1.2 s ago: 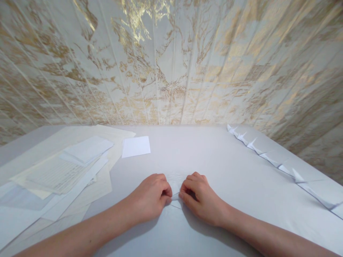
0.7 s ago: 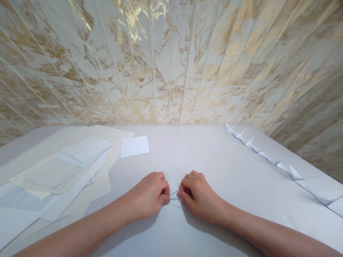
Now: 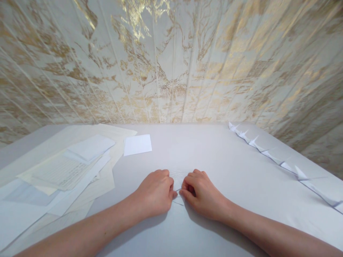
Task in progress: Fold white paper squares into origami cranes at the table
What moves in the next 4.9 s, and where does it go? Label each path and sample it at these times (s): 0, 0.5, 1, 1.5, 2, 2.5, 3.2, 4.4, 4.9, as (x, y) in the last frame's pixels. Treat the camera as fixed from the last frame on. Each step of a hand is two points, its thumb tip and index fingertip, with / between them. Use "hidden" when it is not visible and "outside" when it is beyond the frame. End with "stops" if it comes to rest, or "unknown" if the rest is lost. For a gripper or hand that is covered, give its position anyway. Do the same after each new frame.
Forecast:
partly folded white origami paper: (178, 196) (179, 196) (180, 196) (178, 197) (177, 196) (174, 195) (175, 195) (177, 194) (179, 184)
left hand: (174, 192)/(169, 197) (174, 192)/(169, 198) (175, 193)/(169, 198) (173, 193)/(170, 195) (173, 195)/(168, 192) (163, 193)/(170, 192) (165, 203)/(170, 197) (172, 194)/(168, 195) (171, 189)/(169, 188)
right hand: (183, 190)/(185, 195) (187, 191)/(187, 195) (188, 190)/(187, 194) (180, 188)/(181, 190) (181, 187)/(181, 190) (182, 189)/(181, 190) (180, 197)/(179, 189) (184, 193)/(180, 184) (187, 188)/(182, 177)

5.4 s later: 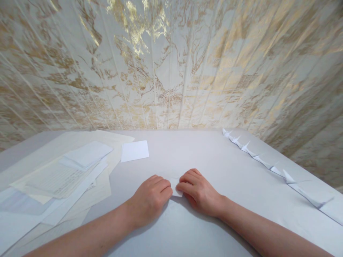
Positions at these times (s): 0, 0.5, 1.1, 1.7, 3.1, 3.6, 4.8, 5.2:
left hand: (168, 191)/(167, 200) (167, 201)/(171, 196) (172, 195)/(170, 198) (173, 192)/(170, 197) (174, 192)/(170, 197) (174, 193)/(172, 190) (175, 195)/(173, 196) (173, 192)/(173, 196)
right hand: (185, 189)/(178, 193) (184, 196)/(179, 201) (182, 192)/(183, 198) (183, 188)/(182, 194) (181, 187)/(182, 191) stops

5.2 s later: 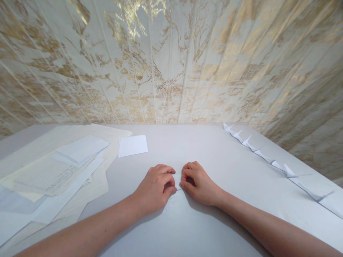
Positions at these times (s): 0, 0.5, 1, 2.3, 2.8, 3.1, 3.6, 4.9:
partly folded white origami paper: (177, 183) (177, 184) (177, 184) (176, 184) (177, 182) (178, 182) (179, 183) (176, 172)
left hand: (173, 187)/(173, 191) (172, 193)/(173, 191) (172, 193)/(172, 193) (163, 190)/(171, 186) (174, 185)/(173, 181) (171, 185)/(172, 181) (172, 185)/(173, 183) (176, 182)/(171, 169)
right hand: (183, 183)/(184, 187) (183, 182)/(184, 186) (183, 182)/(184, 186) (183, 182)/(184, 186) (183, 182)/(183, 186) (188, 178)/(185, 179) (185, 188)/(183, 183) (181, 177)/(187, 177)

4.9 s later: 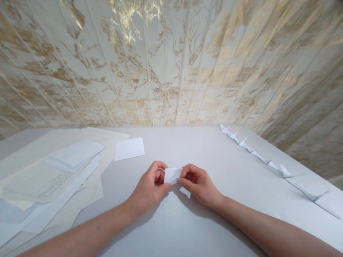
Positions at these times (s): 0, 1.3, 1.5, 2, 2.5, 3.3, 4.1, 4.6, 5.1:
partly folded white origami paper: (173, 176) (166, 193) (165, 199) (166, 200) (168, 193) stops
left hand: (172, 185)/(168, 173) (166, 192)/(165, 187) (165, 194)/(168, 189) (165, 209)/(164, 203) (161, 195)/(160, 206) (162, 192)/(159, 201) (162, 191)/(160, 203) stops
right hand: (178, 181)/(183, 180) (181, 184)/(173, 176) (178, 191)/(170, 193) (173, 198)/(170, 200) (173, 194)/(173, 196) (174, 190)/(176, 194) (179, 191)/(177, 194) (181, 190)/(179, 194) (172, 194)/(177, 193)

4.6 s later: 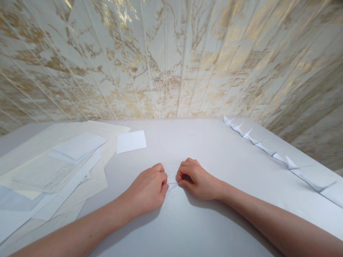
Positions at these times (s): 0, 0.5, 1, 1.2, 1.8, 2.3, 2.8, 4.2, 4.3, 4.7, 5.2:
partly folded white origami paper: (171, 183) (171, 183) (170, 183) (171, 183) (169, 184) (169, 185) (170, 155) (175, 152) (176, 154) (170, 151) (170, 151)
left hand: (165, 183)/(163, 193) (166, 183)/(164, 192) (163, 184)/(163, 184) (167, 185)/(164, 185) (161, 188)/(166, 180) (164, 189)/(168, 181) (180, 159)/(177, 165) (172, 153)/(170, 151) (173, 154)/(171, 154) (172, 150)/(168, 151) (173, 153)/(168, 148)
right hand: (183, 181)/(181, 185) (174, 185)/(179, 184) (174, 183)/(177, 182) (176, 182)/(177, 182) (176, 182)/(177, 182) (175, 187)/(178, 185) (174, 154)/(177, 154) (178, 145)/(181, 150) (176, 147)/(180, 151) (171, 158)/(173, 147) (175, 149)/(176, 150)

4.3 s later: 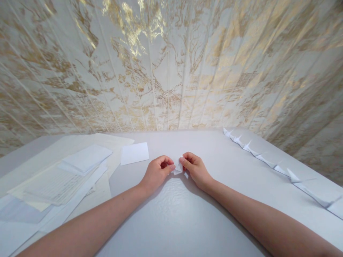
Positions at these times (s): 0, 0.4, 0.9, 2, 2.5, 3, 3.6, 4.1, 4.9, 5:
left hand: (175, 166)/(173, 166) (175, 163)/(171, 163) (175, 165)/(171, 161) (172, 161)/(165, 154) (171, 160)/(165, 160) (173, 164)/(169, 164) (172, 166)/(171, 166) (172, 165)/(172, 163) (168, 166)/(168, 158) (170, 166)/(169, 158)
right hand: (178, 159)/(182, 164) (174, 171)/(175, 159) (178, 162)/(178, 163) (176, 162)/(178, 166) (177, 160)/(178, 165) (175, 163)/(177, 168) (174, 164)/(177, 170) (175, 167)/(177, 169) (177, 166)/(176, 162) (178, 165)/(177, 165)

